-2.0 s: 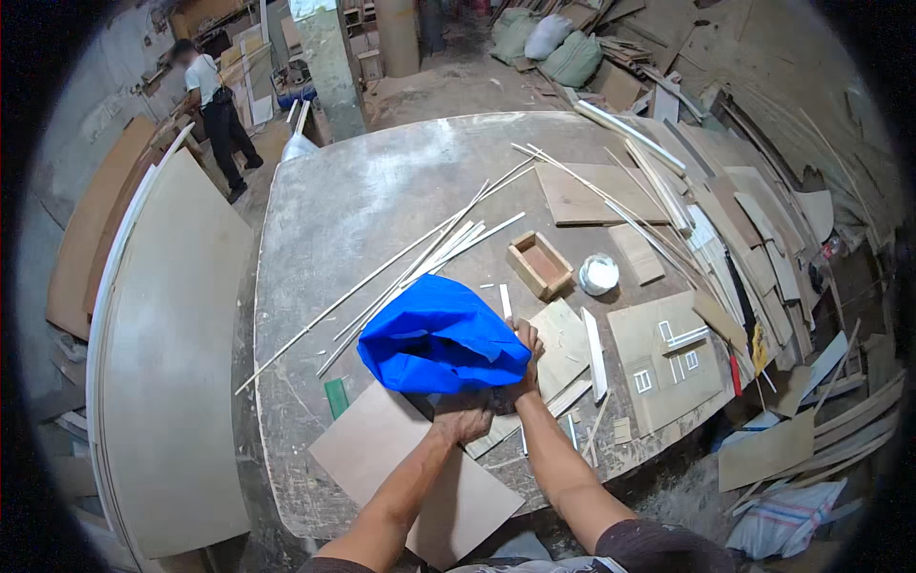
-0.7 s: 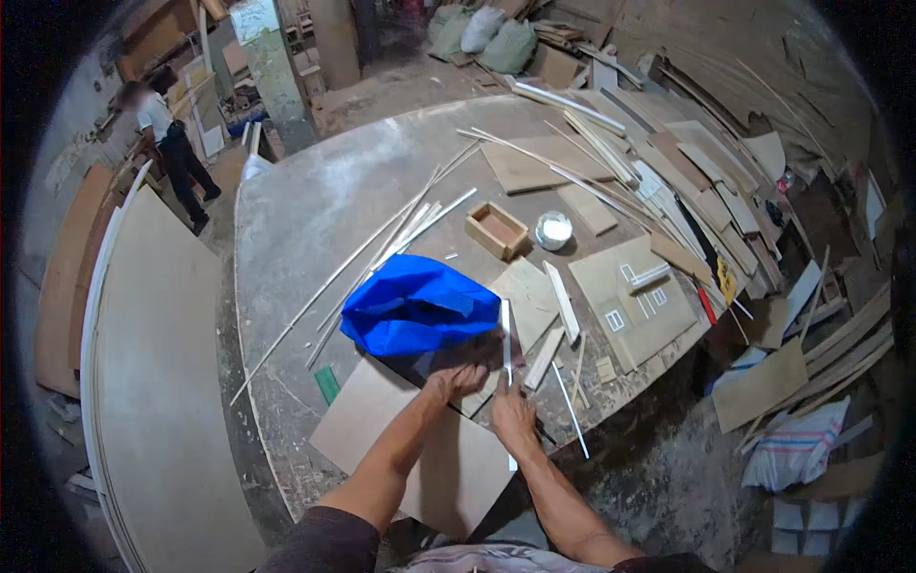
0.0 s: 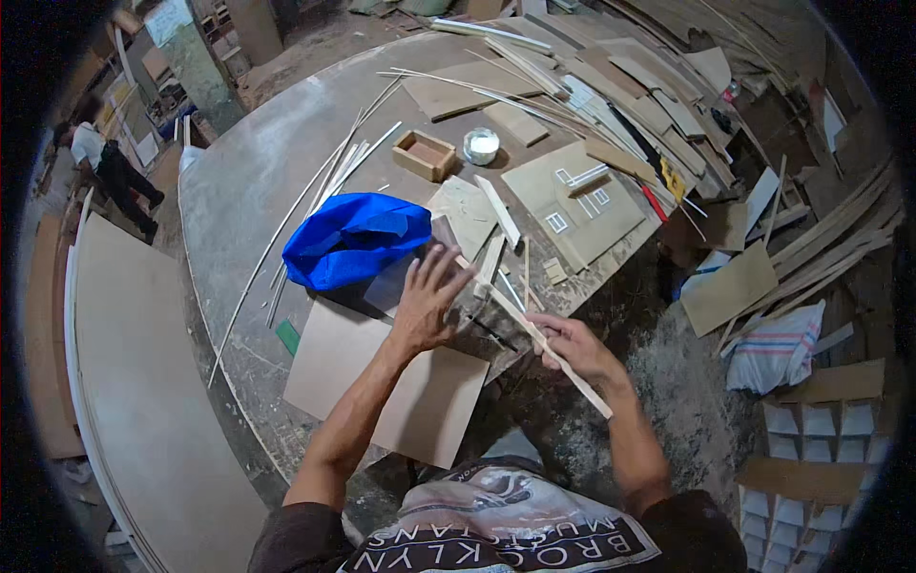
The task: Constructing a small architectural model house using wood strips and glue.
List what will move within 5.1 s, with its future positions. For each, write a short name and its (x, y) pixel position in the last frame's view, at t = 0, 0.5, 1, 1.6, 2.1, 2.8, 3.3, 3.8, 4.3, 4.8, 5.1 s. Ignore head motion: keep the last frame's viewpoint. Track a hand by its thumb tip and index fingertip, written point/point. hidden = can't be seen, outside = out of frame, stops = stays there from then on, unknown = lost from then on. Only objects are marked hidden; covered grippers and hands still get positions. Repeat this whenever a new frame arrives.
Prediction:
long white wood strip: (532, 331) (491, 264) (445, 271) (435, 247) (418, 242) (463, 322) (428, 253) (452, 283) (526, 323) (582, 345) (615, 318)
left hand: (453, 298)/(460, 259) (472, 343)/(470, 339) (436, 290)/(434, 287) (435, 287)/(429, 269) (414, 296)/(424, 271) (425, 289)/(431, 273) (428, 285)/(428, 257) (423, 268)/(423, 247) (468, 308)/(473, 300) (534, 306)/(533, 311) (543, 305)/(554, 303)
right hand: (545, 344)/(524, 320) (478, 302)/(488, 272) (456, 302)/(457, 277) (452, 290)/(449, 275) (436, 295)/(434, 284) (495, 393)/(490, 368) (445, 291)/(441, 281) (479, 351)/(468, 326) (539, 400)/(532, 383) (624, 371)/(618, 357) (664, 327)/(657, 315)

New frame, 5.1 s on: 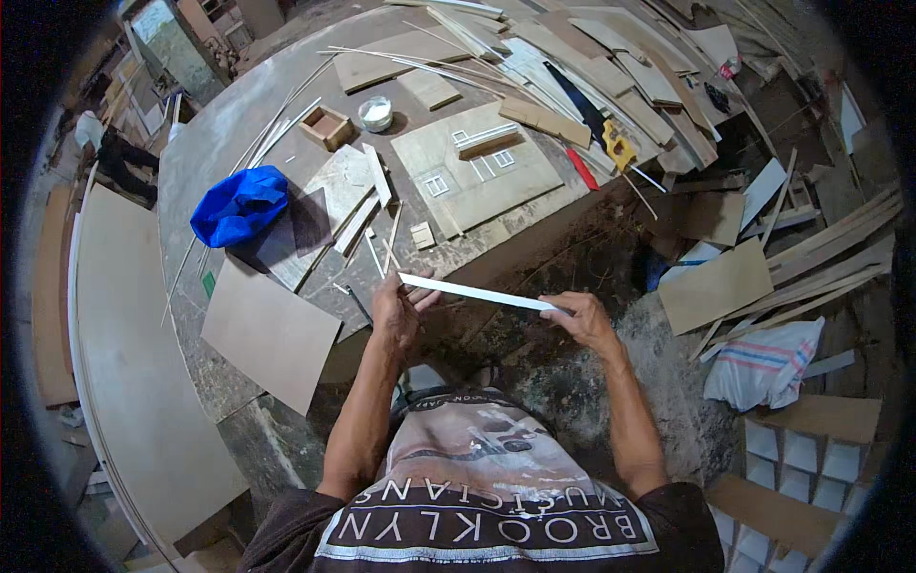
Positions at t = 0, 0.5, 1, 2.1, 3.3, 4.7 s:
long white wood strip: (479, 294) (502, 236) (493, 198) stops
left hand: (395, 271)/(411, 270) (419, 243)/(422, 244) (435, 218)/(422, 220) (432, 226)/(428, 219) (427, 225)/(425, 222) (427, 226)/(422, 225)
right hand: (546, 313)/(543, 297) (564, 234)/(567, 224) (546, 177)/(547, 176) (539, 174)/(539, 166) (543, 173)/(540, 166) (547, 174)/(544, 167)

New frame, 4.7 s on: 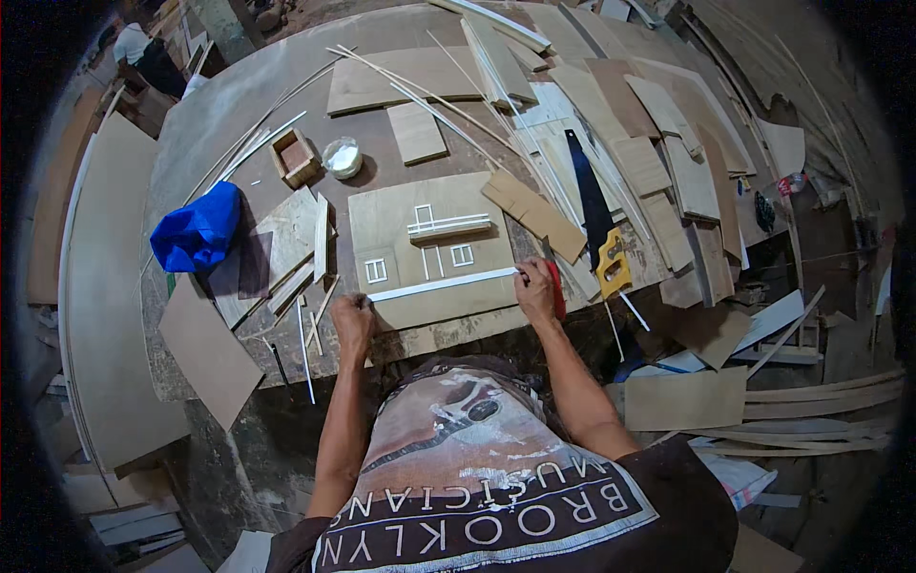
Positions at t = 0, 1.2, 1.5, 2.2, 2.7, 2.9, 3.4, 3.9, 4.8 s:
red utility knife: (557, 285) (557, 285) (557, 285) (557, 285) (557, 285) (557, 285) (550, 261) (537, 277) (524, 277)
left hand: (366, 300)/(362, 296) (365, 298)/(361, 294) (371, 299)/(365, 297) (384, 304)/(376, 300) (375, 300)/(365, 304) (381, 297)/(372, 296) (496, 302)/(505, 276) (500, 289)/(507, 272) (497, 293)/(507, 272)
right hand: (518, 274)/(518, 264) (518, 272)/(519, 263) (511, 270)/(517, 263) (510, 272)/(511, 266) (503, 276)/(505, 267) (504, 283)/(506, 274) (530, 287)/(534, 277) (532, 295)/(536, 273) (525, 292)/(525, 290)

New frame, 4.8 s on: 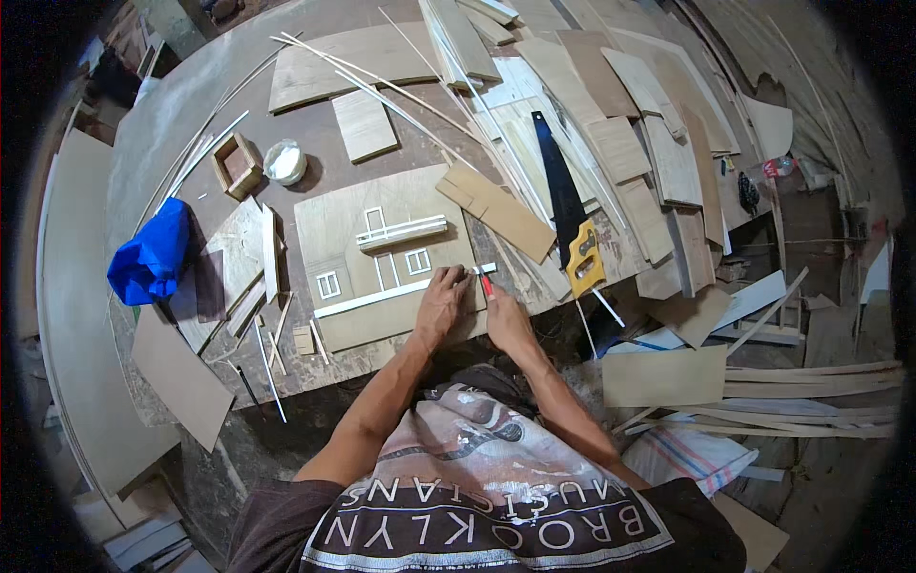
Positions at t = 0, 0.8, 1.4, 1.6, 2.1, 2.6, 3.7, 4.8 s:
red utility knife: (487, 286) (485, 294) (484, 286) (485, 286) (486, 288) (485, 283) (484, 292) (466, 303)
left hand: (461, 295)/(471, 272) (463, 292)/(469, 277) (462, 290)/(467, 274) (467, 291)/(470, 276) (464, 295)/(472, 281) (464, 294)/(469, 280) (453, 298)/(462, 274) (446, 300)/(451, 272)
right hand: (491, 295)/(491, 291) (486, 308)/(489, 284) (486, 298)/(488, 280) (487, 295)/(490, 278) (487, 298)/(488, 301) (487, 293)/(490, 296) (487, 299)/(485, 283) (465, 310)/(469, 289)

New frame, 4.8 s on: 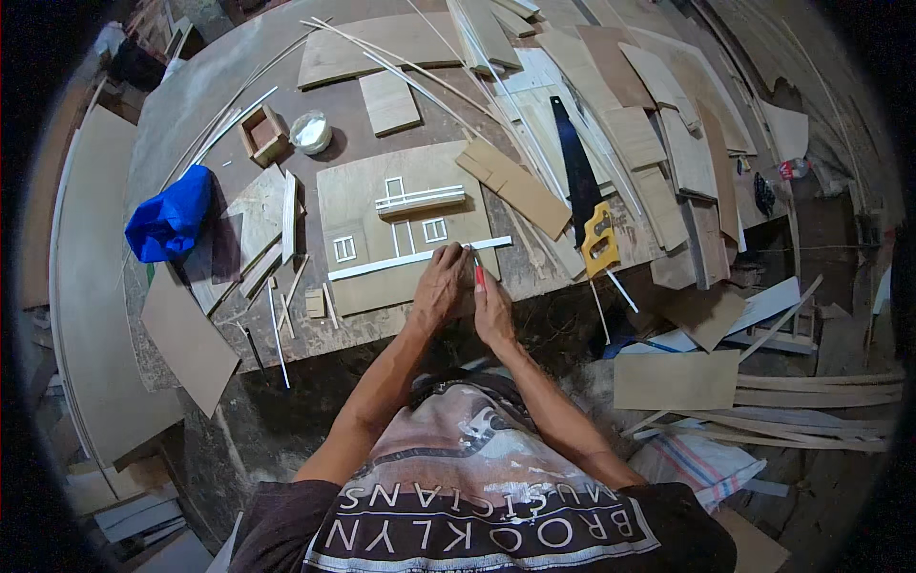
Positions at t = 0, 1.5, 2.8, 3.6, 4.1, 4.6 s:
right hand: (478, 285)/(483, 266) (475, 283)/(480, 267) (474, 290)/(481, 293) (478, 283)/(481, 279) stops

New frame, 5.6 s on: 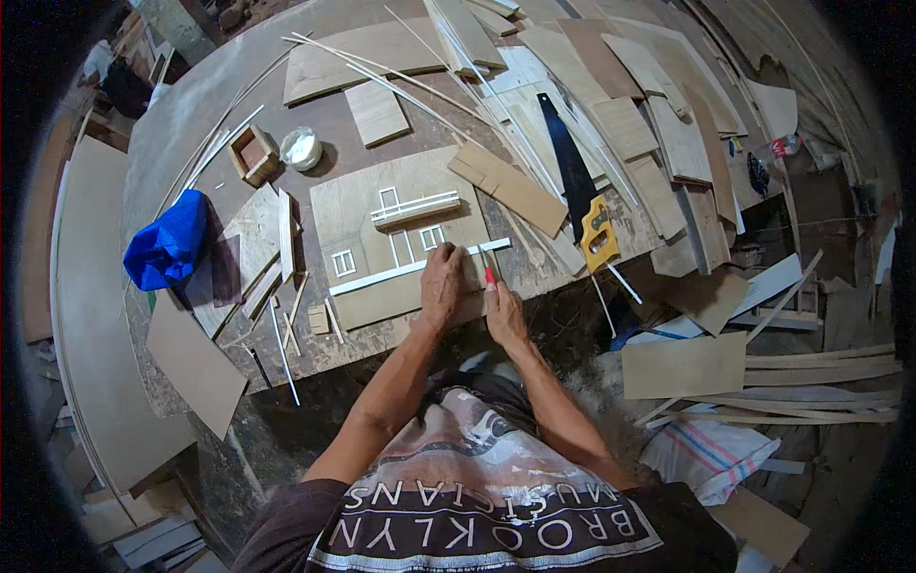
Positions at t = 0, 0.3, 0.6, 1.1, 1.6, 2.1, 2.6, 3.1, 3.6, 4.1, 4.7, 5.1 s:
long white wood strip: (419, 266) (432, 267) (449, 277) (443, 274) (443, 274) (444, 275) (443, 278) (442, 279) (444, 285) stops
red utility knife: (490, 276) (511, 285) (511, 278) (507, 282) (504, 283) (503, 279) (505, 280) (501, 279) (505, 290) (504, 289) stops
left hand: (460, 266)/(463, 254) (472, 265)/(472, 255) (488, 268)/(491, 253) (478, 280)/(485, 256) (481, 273)/(490, 255) (485, 271)/(491, 256) (486, 276)/(491, 257) (486, 275)/(487, 257) (488, 286)/(492, 268) stops
right hand: (489, 286)/(492, 290) (512, 293)/(510, 293) (517, 286)/(518, 286) (508, 289)/(508, 291) (507, 291)/(507, 288) (505, 290)/(509, 292) (506, 290)/(509, 297) (502, 285)/(504, 295) (506, 295)/(507, 301) stops

